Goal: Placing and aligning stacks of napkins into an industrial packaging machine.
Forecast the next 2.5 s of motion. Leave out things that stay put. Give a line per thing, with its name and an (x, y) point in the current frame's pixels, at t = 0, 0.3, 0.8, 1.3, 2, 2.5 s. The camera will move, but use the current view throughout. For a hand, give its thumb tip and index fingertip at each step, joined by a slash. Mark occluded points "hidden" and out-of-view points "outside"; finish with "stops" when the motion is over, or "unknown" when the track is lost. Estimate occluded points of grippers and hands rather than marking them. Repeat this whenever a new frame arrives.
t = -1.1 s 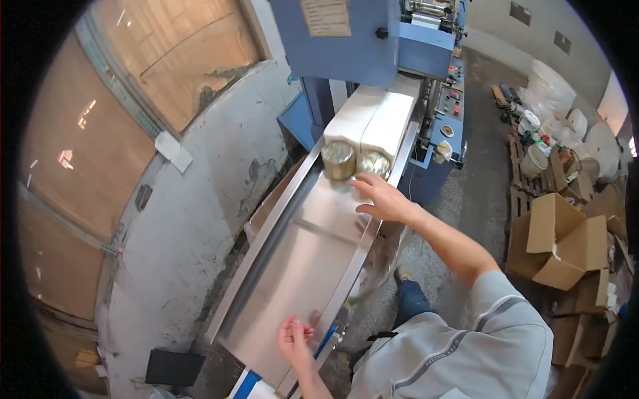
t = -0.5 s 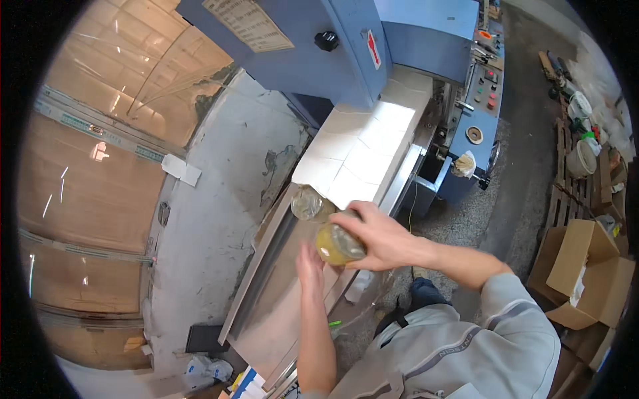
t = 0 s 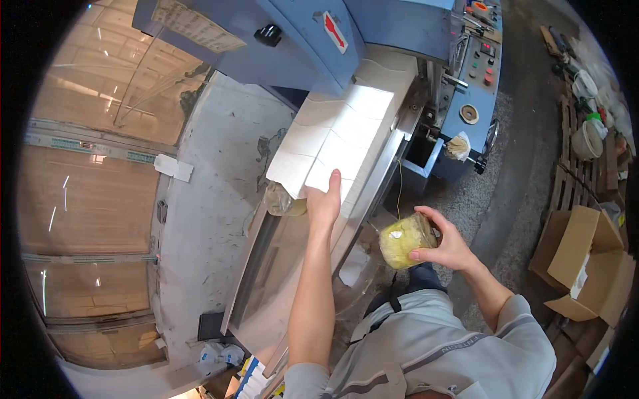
yellow tape-wrapped cylindrical weight: (407, 240) (403, 245) (325, 248) (339, 198) stops
stack of white napkins: (332, 183) (333, 181) (284, 259) (287, 312) (363, 356) (331, 340)
left hand: (338, 175)/(326, 172) (340, 179)/(331, 168) (277, 281)/(273, 269) (283, 335)/(282, 309) (364, 360)/(364, 346) (350, 374)/(352, 366)
right hand: (416, 257)/(420, 211) (410, 261)/(415, 215) (335, 267)/(325, 218) (324, 259)/(324, 247) (370, 359)/(370, 341) (340, 337)/(340, 322)

